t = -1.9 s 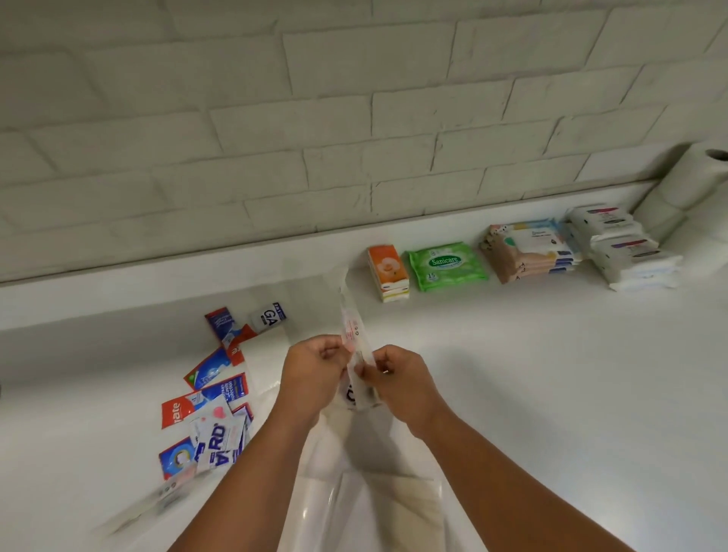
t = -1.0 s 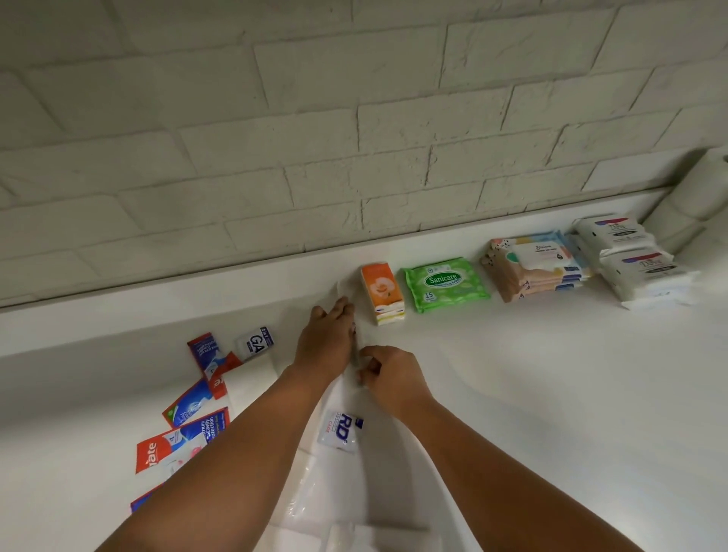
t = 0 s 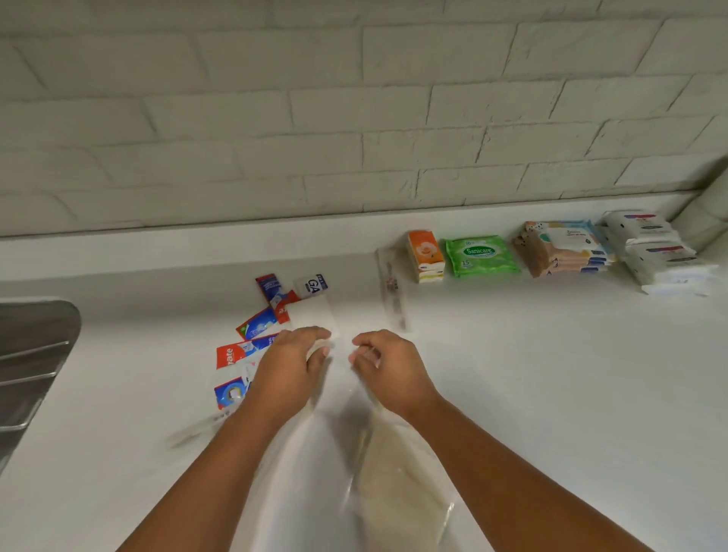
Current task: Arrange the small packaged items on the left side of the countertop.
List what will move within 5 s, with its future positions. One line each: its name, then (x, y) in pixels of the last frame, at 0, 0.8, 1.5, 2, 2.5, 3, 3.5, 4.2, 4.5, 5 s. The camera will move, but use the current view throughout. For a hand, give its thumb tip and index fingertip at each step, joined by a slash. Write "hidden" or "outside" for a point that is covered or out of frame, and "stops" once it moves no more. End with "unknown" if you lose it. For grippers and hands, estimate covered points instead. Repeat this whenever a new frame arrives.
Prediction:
toothbrush in clear wrapper: hidden (248, 463) (295, 393) (362, 337) (367, 293) stops
pile of toothpaste and shampoo sachets: (253, 345) (253, 345) (253, 345) (253, 345) (253, 345) (253, 345) (259, 324) (249, 373) (242, 403) (237, 430)
white and blue RD sachet: (383, 360) (383, 360) (383, 360) (383, 360) (383, 360) (383, 360) (385, 358) (383, 374) (389, 407) (390, 424)
left hand: (324, 346)/(329, 331) (243, 485)/(237, 468) (288, 439)/(285, 428) (351, 363)/(353, 366) (373, 300)/(367, 314) (377, 303)/(369, 312) (343, 281)/(338, 272) (303, 340)/(293, 311) (303, 367)/(291, 335) (226, 425)/(231, 411)
right hand: (354, 353)/(352, 340) (253, 467)/(253, 437) (281, 392)/(295, 419) (364, 320)/(357, 332) (399, 317)/(399, 296) (399, 322)/(392, 298) (379, 314)/(380, 293) (300, 381)/(307, 352) (302, 417)/(305, 380) (260, 465)/(260, 437)

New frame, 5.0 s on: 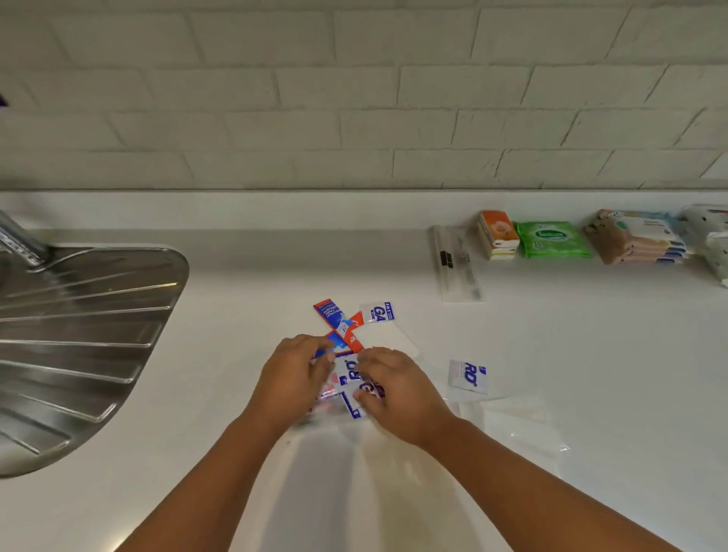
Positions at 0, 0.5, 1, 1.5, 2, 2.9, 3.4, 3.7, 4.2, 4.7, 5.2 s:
toothbrush in clear wrapper: hidden (304, 427) (289, 397) (343, 302) (410, 276) (429, 259) (427, 261) (426, 263) (429, 264) (427, 263) (428, 253)
left hand: (329, 355)/(331, 345) (298, 435)/(295, 422) (258, 379)/(268, 364) (330, 314)/(330, 310) (409, 279)/(418, 272) (435, 262)/(425, 271) (430, 265)/(425, 264) (430, 267)/(423, 266) (438, 273)/(428, 263) (436, 270)/(424, 258) (448, 299)/(439, 286)
right hand: (359, 390)/(356, 369) (315, 427)/(315, 413) (308, 401)/(307, 390) (354, 336)/(350, 342) (414, 307)/(405, 301) (461, 281)/(467, 278) (482, 276)/(480, 278) (490, 277)/(483, 268) (475, 282)/(472, 285) (468, 280)/(474, 272) (482, 301)/(478, 285)

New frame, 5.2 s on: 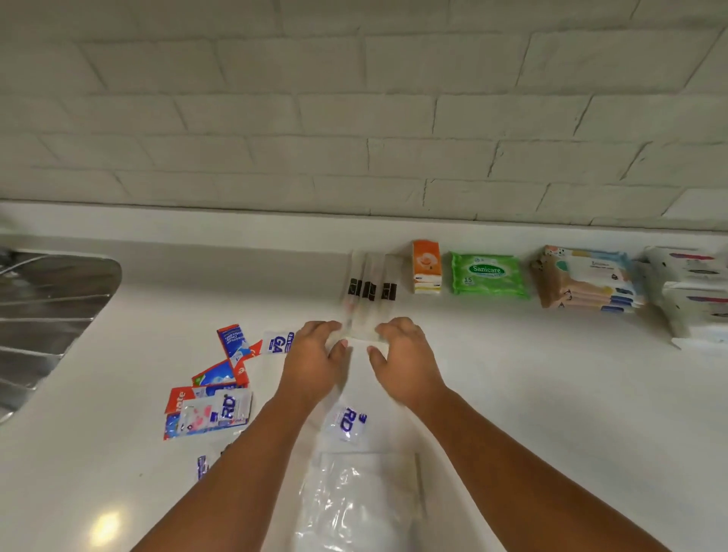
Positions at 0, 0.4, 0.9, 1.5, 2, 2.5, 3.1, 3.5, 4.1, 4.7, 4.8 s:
clear pouch with white contents: hidden hidden (335, 506) (341, 503) (308, 337) (320, 272) stops
left hand: (342, 340)/(339, 323) (310, 390)/(315, 377) (331, 497)/(338, 460) (343, 487)/(344, 476) (285, 338)/(286, 339) (301, 274)/(294, 286) (305, 271)/(295, 284) (300, 274)/(296, 275) (283, 434)/(289, 416) (280, 490)/(297, 442) (283, 482)/(300, 443)
right hand: (372, 346)/(377, 326) (336, 392)/(336, 368) (347, 495)/(360, 451) (350, 499)/(359, 494) (312, 340)/(306, 350) (336, 295)/(336, 281) (336, 287)/(336, 281) (319, 280)/(327, 273) (295, 439)/(305, 416) (280, 491)/(300, 441) (281, 487)/(298, 448)

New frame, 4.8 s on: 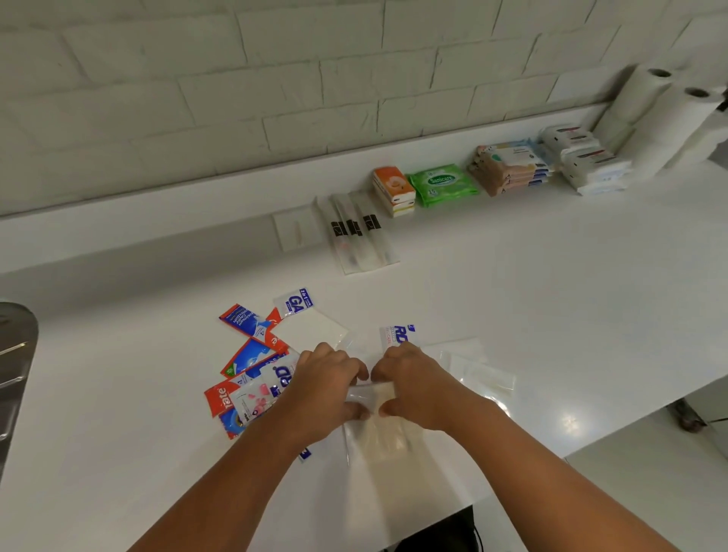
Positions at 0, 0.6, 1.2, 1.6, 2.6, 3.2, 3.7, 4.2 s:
clear pouch with white contents: (374, 418) (357, 352) (317, 256) (300, 223) (295, 222) stops
clear pouch with white contents: (309, 331) (309, 331) (309, 331) (309, 331) (309, 331) (309, 331) (315, 343) (316, 348)
left hand: (376, 402)/(370, 369) (344, 325)/(340, 323) (295, 235)/(299, 241) (285, 246)/(286, 247) (285, 234)/(286, 246) (294, 285)/(294, 277) (301, 353)/(304, 323) (301, 355)/(307, 345)
right hand: (376, 408)/(370, 374) (373, 339)/(374, 323) (339, 266)/(333, 277) (315, 236)/(317, 247) (310, 233)/(317, 231) (310, 283)/(307, 267) (321, 374)/(322, 328) (327, 343)/(322, 345)

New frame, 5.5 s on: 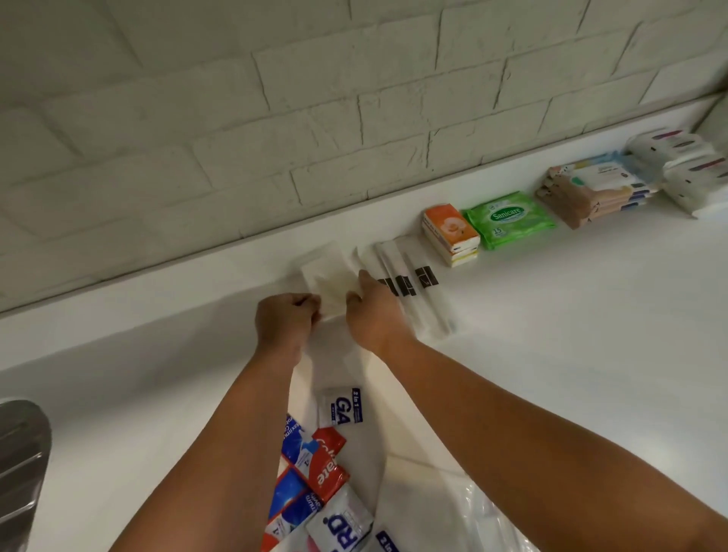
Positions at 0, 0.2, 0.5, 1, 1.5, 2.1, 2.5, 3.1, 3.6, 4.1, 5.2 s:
clear pouch with white contents: hidden hidden hidden hidden hidden (428, 525) (424, 512) (405, 433) (341, 342) (327, 284) (331, 285)
left hand: (318, 299)/(321, 302) (319, 298)/(321, 301) (317, 296)/(315, 299) (325, 308)/(321, 297) (398, 442)/(395, 419) outside/(407, 465) (417, 522)/(413, 490) (365, 440)/(378, 435) (320, 353)/(330, 359) (312, 294)/(312, 298) (319, 290)/(309, 290)
right hand: (359, 292)/(353, 289) (352, 292)/(351, 291) (355, 287)/(356, 284) (353, 300)/(353, 280) (421, 435)/(410, 397) outside/(436, 497) (452, 514)/(444, 508) (400, 472)/(407, 416) (370, 343)/(363, 340) (370, 303)/(359, 301) (348, 298)/(356, 280)

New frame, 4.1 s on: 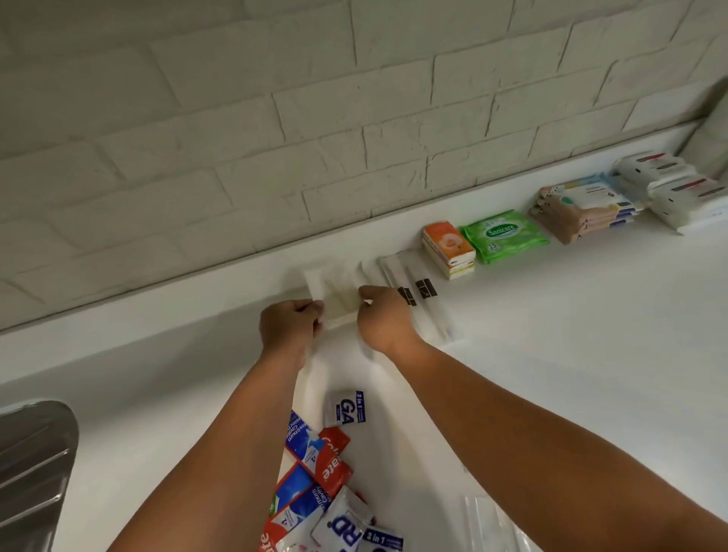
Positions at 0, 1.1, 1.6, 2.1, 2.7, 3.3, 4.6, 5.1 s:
clear pouch with white contents: (612, 530) (612, 530) (612, 530) (612, 530) (586, 525) (463, 439) (334, 295) (335, 297)
left hand: (320, 303)/(320, 307) (326, 298)/(317, 299) (439, 397)/(435, 380) (579, 541)/(555, 481) (578, 537)/(588, 487) (449, 409)/(438, 381) (323, 307)/(322, 321) (322, 308)/(321, 323)
right hand: (374, 311)/(363, 310) (353, 306)/(360, 290) (476, 390)/(460, 374) (599, 549)/(592, 475) outside/(579, 486) (484, 437)/(501, 469) (363, 315)/(362, 307) (368, 316)/(364, 314)

